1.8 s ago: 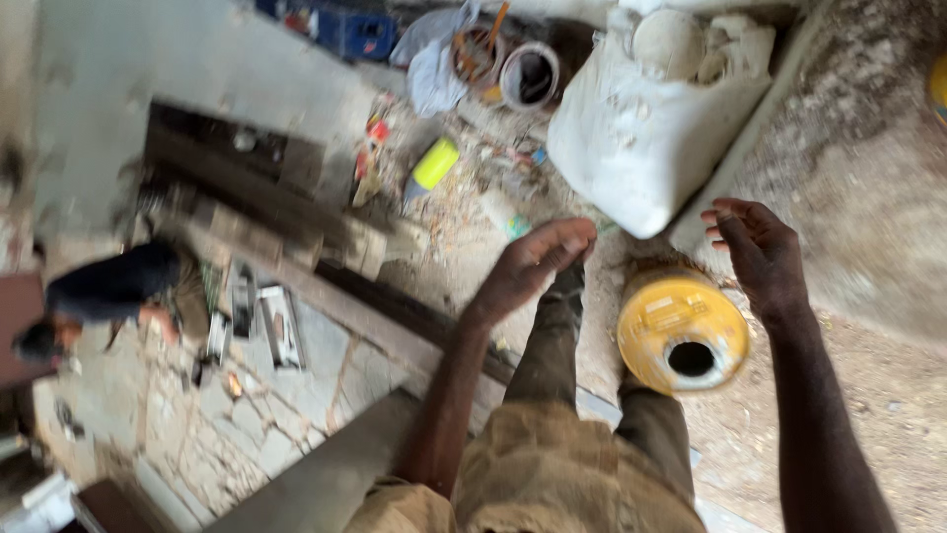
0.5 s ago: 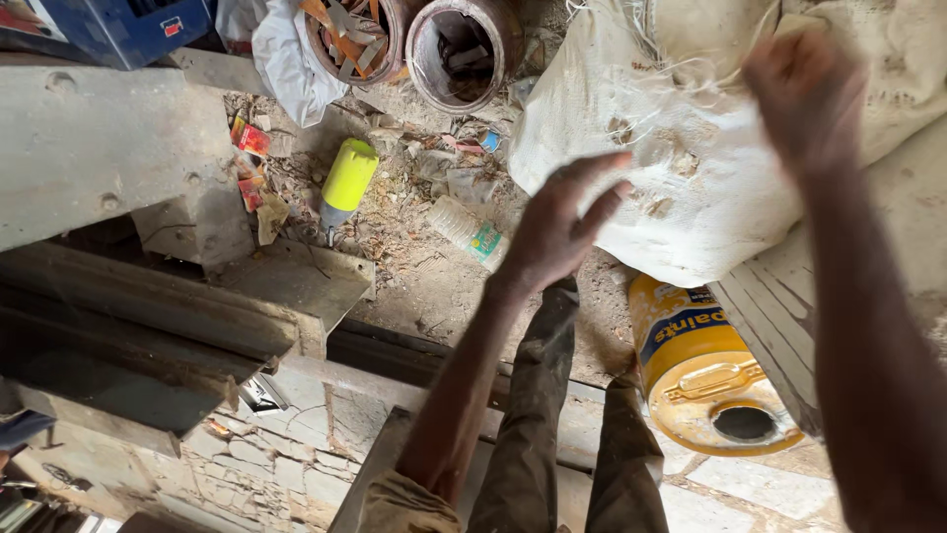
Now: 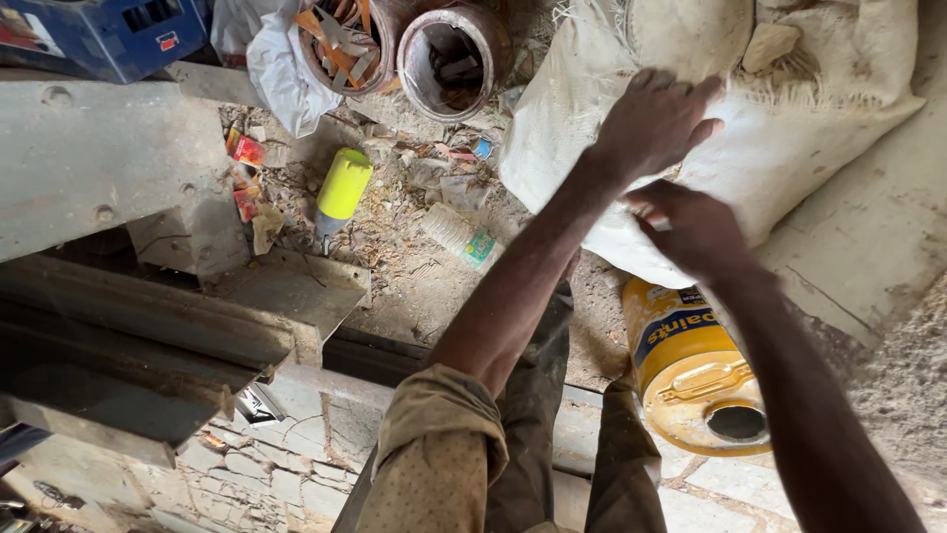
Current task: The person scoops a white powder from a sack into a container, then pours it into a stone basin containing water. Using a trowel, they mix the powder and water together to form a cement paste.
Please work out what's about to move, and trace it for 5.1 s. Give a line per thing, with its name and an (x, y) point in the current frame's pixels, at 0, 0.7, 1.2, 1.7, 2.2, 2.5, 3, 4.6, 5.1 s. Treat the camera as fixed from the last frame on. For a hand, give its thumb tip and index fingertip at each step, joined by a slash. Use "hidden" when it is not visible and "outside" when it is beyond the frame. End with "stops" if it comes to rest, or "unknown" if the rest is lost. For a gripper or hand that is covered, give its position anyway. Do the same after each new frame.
round white plastic lid: (688, 33) (699, 18) (712, 21) (694, 34) (525, 97) (521, 85) (725, 103) (845, 74) (818, 159)
white woven sack: (710, 141) (710, 141) (710, 141) (710, 141) (710, 141) (710, 141) (710, 141) (710, 141) (658, 125)
flat off-white chunk: (769, 44) (766, 41) (786, 40) (796, 54) (785, 60) (804, 48) (774, 75) hidden (871, 155)
left hand: (711, 121)/(708, 82) (668, 7)/outside (686, 11)/outside (660, 76)/(662, 35) (520, 157)/(514, 142) (504, 130)/(483, 113) (624, 128)/(616, 113) (696, 131)/(708, 103) outside
right hand: (641, 222)/(634, 201) (758, 58)/outside (785, 52)/(814, 23) (795, 74)/(817, 52) (788, 82)/(809, 56) (820, 74)/(824, 50) (832, 104)/(845, 44) (893, 85)/(925, 24) (845, 201)/(873, 145)

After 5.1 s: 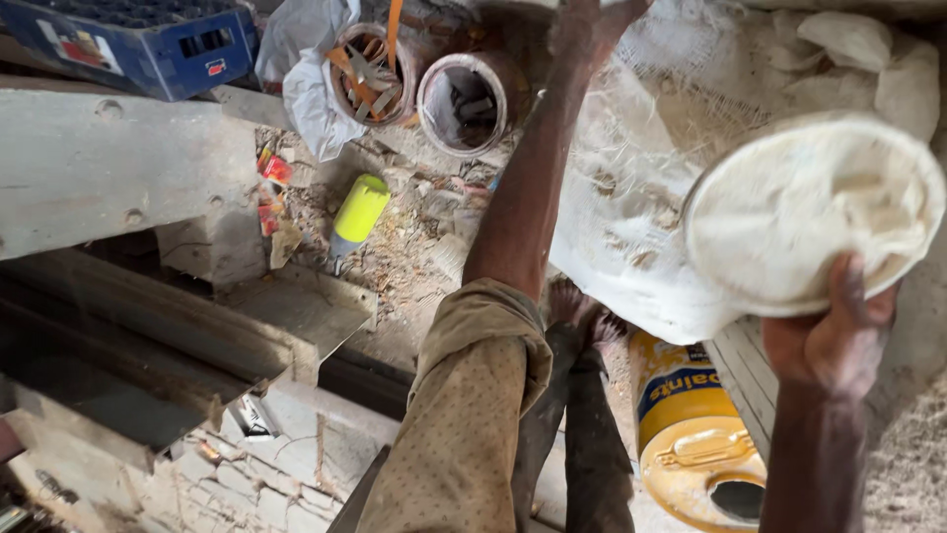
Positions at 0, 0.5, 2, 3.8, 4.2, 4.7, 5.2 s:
round white plastic lid: (814, 215) (798, 241) (841, 98) hidden hidden hidden hidden
white woven sack: (666, 170) (684, 155) hidden (688, 194) (690, 183) (703, 191) (710, 188)
flat off-white chunk: (873, 215) (864, 245) (908, 55) hidden hidden hidden hidden
right hand: (843, 261)/(877, 204) (825, 292)/(858, 240) (869, 141)/(942, 80) unknown

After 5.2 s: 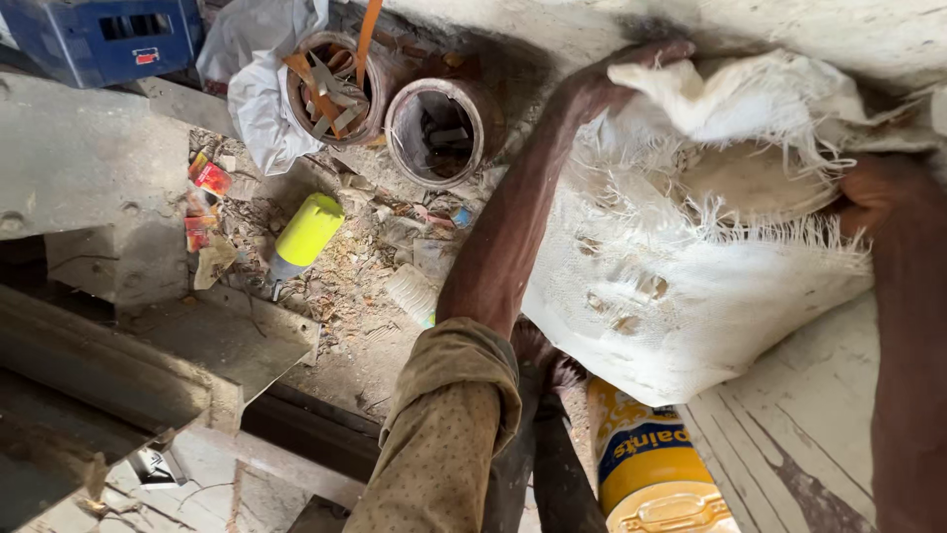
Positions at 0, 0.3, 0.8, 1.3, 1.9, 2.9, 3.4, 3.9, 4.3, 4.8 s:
heap of white powder lumps: hidden hidden hidden hidden hidden (703, 156) (683, 165) (690, 148) (710, 168) (719, 158)
left hand: (672, 54)/(686, 68) (685, 49)/(700, 65) (679, 60)/(693, 47) (662, 88)/(679, 40) (655, 120)/(649, 64) (669, 72)/(666, 61) (654, 95)/(655, 101) (687, 82)/(712, 84) (701, 90)/(711, 90) (710, 96)/(716, 99)

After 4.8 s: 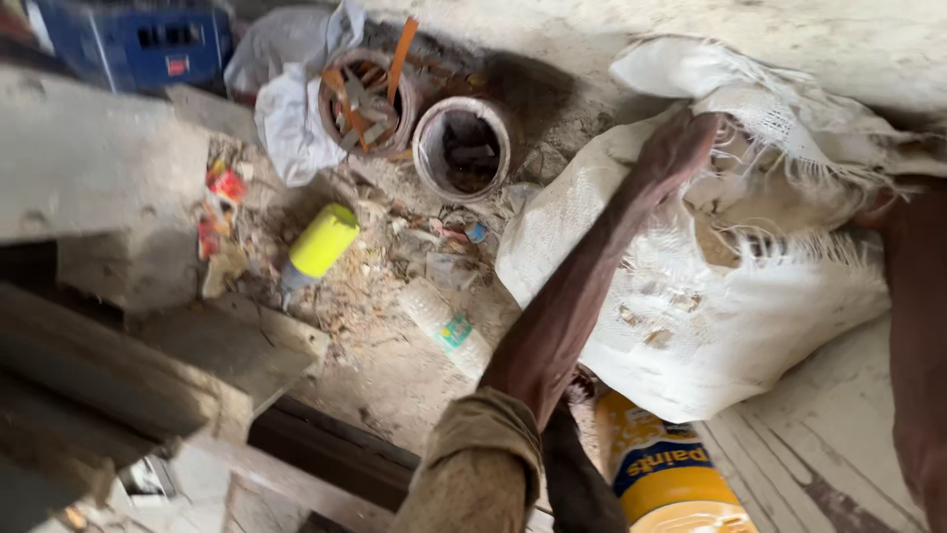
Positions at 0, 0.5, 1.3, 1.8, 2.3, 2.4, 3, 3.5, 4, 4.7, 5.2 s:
round white plastic lid: hidden (770, 212) (777, 202) (781, 202) (784, 202) (783, 204) (753, 197) (731, 202) (737, 193) (810, 219) (901, 299)
white woven sack: (703, 266) (697, 269) (696, 269) (699, 262) (696, 269) (694, 271) (686, 269) (682, 272) (676, 274) (643, 274) (643, 274)
heap of white powder lumps: (732, 181) (725, 184) (720, 186) (729, 176) (725, 192) (723, 194) (728, 167) (729, 169) (732, 165) (814, 182) (911, 244)
left hand: (727, 122)/(730, 125) (709, 116)/(709, 121) (712, 109)/(724, 99) (719, 107)/(731, 116) (738, 131)/(724, 114) (730, 137)/(715, 110) (710, 98)/(724, 103) (705, 74)/(709, 70) (668, 108)/(667, 93) (644, 184)/(662, 143) (663, 329)/(650, 274)

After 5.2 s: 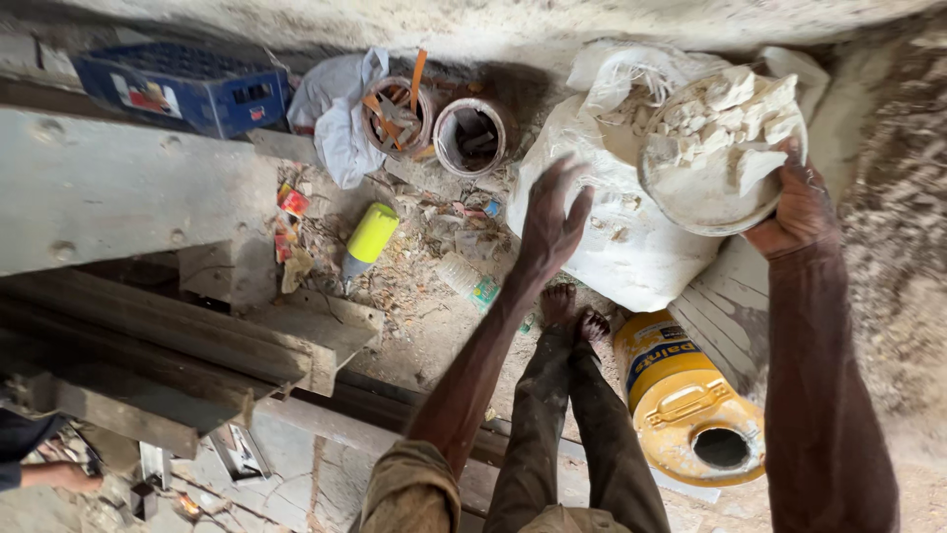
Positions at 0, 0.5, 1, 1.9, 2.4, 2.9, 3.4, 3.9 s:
round white plastic lid: (722, 151) (788, 307) outside outside outside outside outside outside
heap of white powder lumps: (728, 121) (789, 257) (854, 524) outside outside outside outside outside
left hand: (588, 190)/(584, 168) (593, 396)/(591, 360) (559, 475)/(556, 439) outside outside outside outside outside
right hand: (791, 142)/(765, 123) (896, 319)/(865, 284) outside outside outside outside outside outside

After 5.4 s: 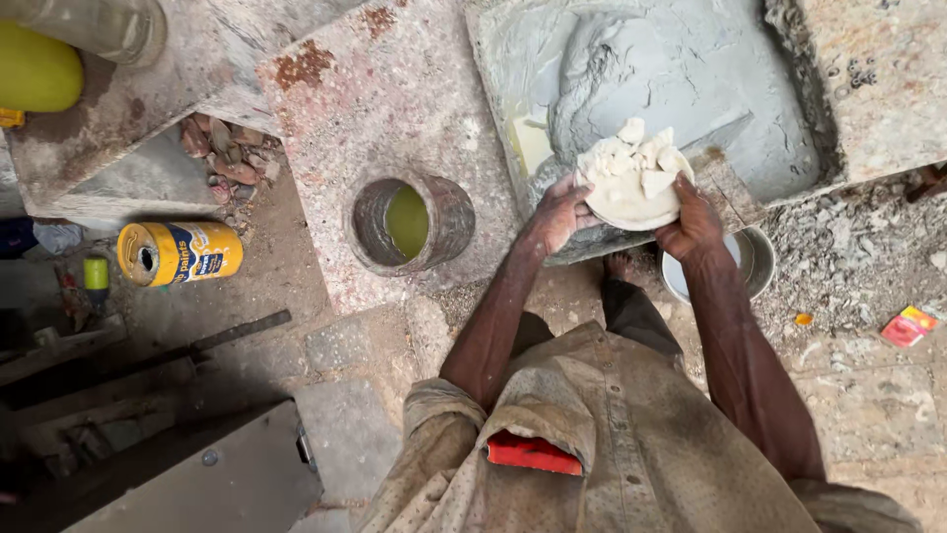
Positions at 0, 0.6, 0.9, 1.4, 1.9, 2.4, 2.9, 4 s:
round white plastic lid: (633, 182) (628, 157) (610, 171) (589, 169) (606, 165) (577, 173) (490, 198) (400, 217)
heap of white powder lumps: (630, 157) (616, 124) (624, 127) stops
left hand: (590, 183)/(595, 173) (597, 128)/(599, 142) (564, 163)/(559, 166) (548, 166)/(541, 169) (568, 164)/(559, 165) (541, 184)/(531, 181) (447, 236)/(451, 222) (659, 221)/(645, 178)
right hand: (677, 177)/(661, 169) (674, 170)/(651, 176) (669, 176)/(640, 189) (915, 237)/(917, 230) (850, 332)/(857, 335) (897, 269)/(882, 255) (822, 233)/(818, 225) (664, 169)/(681, 133)

